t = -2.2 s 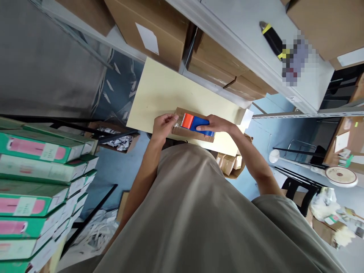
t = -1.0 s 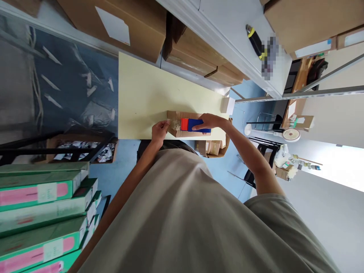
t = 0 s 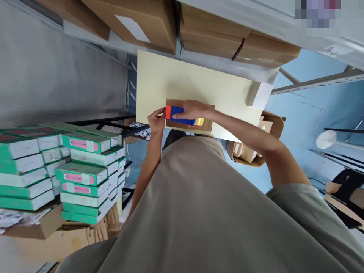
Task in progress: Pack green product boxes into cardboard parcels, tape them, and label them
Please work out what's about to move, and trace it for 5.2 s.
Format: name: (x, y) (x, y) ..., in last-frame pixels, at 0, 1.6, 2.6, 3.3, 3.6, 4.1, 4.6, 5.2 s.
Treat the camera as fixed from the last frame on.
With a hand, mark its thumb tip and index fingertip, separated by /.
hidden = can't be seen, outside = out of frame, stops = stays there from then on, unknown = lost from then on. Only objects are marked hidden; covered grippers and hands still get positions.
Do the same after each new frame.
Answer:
brown cardboard parcel with white label: (189, 115) (186, 114) (189, 116) (186, 106) (180, 99) (178, 93) stops
orange and blue tape dispenser: (181, 115) (229, 117) (230, 122) (230, 122) (230, 122) (230, 119) (226, 119) (214, 131)
left hand: (167, 109)/(167, 108) (170, 108)/(169, 107) (176, 112)/(175, 112) (163, 116)/(165, 111) (165, 113)/(162, 104) (190, 120)/(181, 111) (213, 132)/(212, 129) (210, 140)/(208, 138)
right hand: (171, 118)/(184, 118) (223, 122)/(227, 120) (210, 116)/(208, 120) (201, 128)/(199, 126) (196, 123)/(197, 114) (226, 127)/(228, 120) (220, 122)/(221, 124) (211, 133)/(209, 134)

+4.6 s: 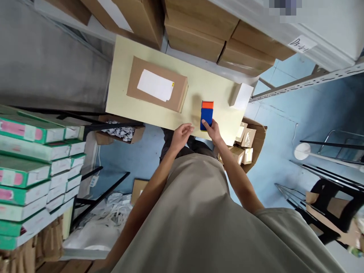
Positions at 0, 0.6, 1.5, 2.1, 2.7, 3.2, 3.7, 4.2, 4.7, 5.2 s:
brown cardboard parcel with white label: (158, 85) (158, 85) (158, 85) (158, 85) (158, 85) (158, 85) (164, 85) (170, 86) (173, 88) (159, 85)
orange and blue tape dispenser: (206, 115) (191, 122) (192, 133) (193, 139) (201, 119) (199, 115) (198, 120) (188, 126) (218, 109) (187, 109)
left hand: (192, 129)/(192, 126) (187, 136)/(186, 134) (182, 131)/(180, 131) (181, 132)/(180, 133) (169, 114)/(166, 116) (167, 106)/(165, 109) unknown
right hand: (200, 119)/(202, 122) (187, 125)/(187, 129) unknown

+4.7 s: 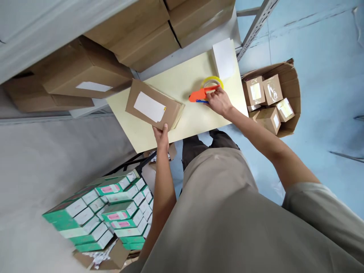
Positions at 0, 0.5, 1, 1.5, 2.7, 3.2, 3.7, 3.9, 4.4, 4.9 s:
brown cardboard parcel with white label: (154, 106) (148, 109) (144, 116) (145, 117) (136, 120) (138, 120) stops
orange and blue tape dispenser: (205, 92) (180, 112) (173, 129) (200, 98) (188, 125) (173, 107) (170, 92) (180, 93) (192, 107) (15, 55)
left hand: (176, 122)/(167, 114) (148, 127)/(135, 114) (163, 105)/(136, 104) (163, 110)/(137, 104) (159, 125)/(147, 114) (162, 128)/(152, 116) (163, 130)/(153, 117) (162, 128)/(153, 116) (145, 127)/(150, 123) (42, 96)/(56, 86)
right hand: (199, 99)/(207, 97) (183, 122)/(183, 117) (174, 137)/(174, 135) (199, 108)/(204, 99) (190, 132)/(190, 123) (171, 115)/(177, 110) (163, 103)/(168, 101) (175, 101)/(184, 96) (190, 114)/(194, 109) (25, 88)/(49, 60)

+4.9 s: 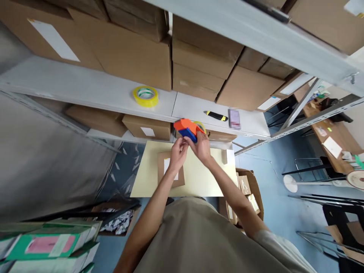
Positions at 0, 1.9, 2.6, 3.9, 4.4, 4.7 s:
brown cardboard parcel with white label: (171, 169) (171, 169) (193, 166) (195, 166) stops
orange and blue tape dispenser: (189, 130) (183, 107) stops
left hand: (190, 142)/(189, 140) (178, 164)/(178, 156) (178, 164)/(176, 167) (183, 178)/(180, 164) (181, 179)/(180, 170) (181, 169)/(181, 167)
right hand: (184, 137)/(191, 133) (185, 176)/(178, 182) (211, 168)/(206, 172) (204, 179)/(206, 168) (204, 179)/(205, 176) (209, 171)/(209, 175)

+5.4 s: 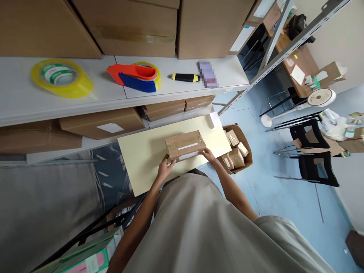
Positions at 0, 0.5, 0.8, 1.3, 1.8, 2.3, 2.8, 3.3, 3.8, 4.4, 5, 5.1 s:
white label sheet: hidden hidden hidden (212, 119) (212, 118) (213, 118) (217, 115) (212, 106) (210, 108) (217, 102) (207, 124) (204, 128)
left hand: (176, 158)/(172, 152) (171, 156)/(171, 155) (169, 153)/(161, 149) (210, 129)/(208, 126) (212, 127)/(211, 125) (212, 124)/(212, 124) (213, 115)/(211, 117) (213, 122)/(210, 116) (214, 122)/(209, 118) (215, 122)/(209, 117) (211, 129)/(207, 136) (205, 132)/(202, 138)
right hand: (198, 151)/(197, 147) (195, 145)/(193, 142) (202, 139)/(199, 137) (219, 122)/(218, 123) (217, 121)/(217, 123) (220, 119)/(218, 122) (217, 115)/(215, 114) (216, 100)/(215, 103) (213, 100)/(213, 104) (219, 101)/(215, 102) (210, 133)/(203, 132) (207, 134)/(200, 134)

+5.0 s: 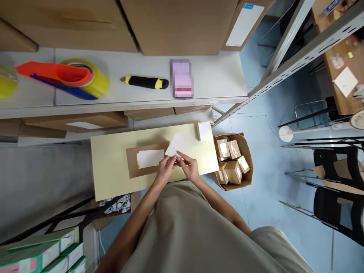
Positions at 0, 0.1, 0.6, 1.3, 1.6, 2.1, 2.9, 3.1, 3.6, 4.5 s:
white label sheet: (179, 145) (171, 150) (124, 171) (73, 176) (84, 182) (99, 183) (108, 181) (102, 186) (87, 195) (74, 210)
left hand: (178, 154)/(179, 158) (168, 158)/(169, 160) (103, 171)/(112, 172) (72, 215)/(89, 204) (80, 214)/(94, 203) (99, 204)/(106, 201) (107, 209)/(112, 206) (106, 208)/(110, 204) (84, 217)/(86, 209) (58, 217)/(82, 205)
right hand: (177, 158)/(175, 152) (168, 162)/(168, 155) (128, 193)/(131, 185) (76, 210)/(87, 190) (86, 207)/(97, 188) (106, 205)/(113, 184) (108, 214)/(118, 186) (103, 217)/(116, 187) (89, 216)/(102, 196) (59, 217)/(68, 200)

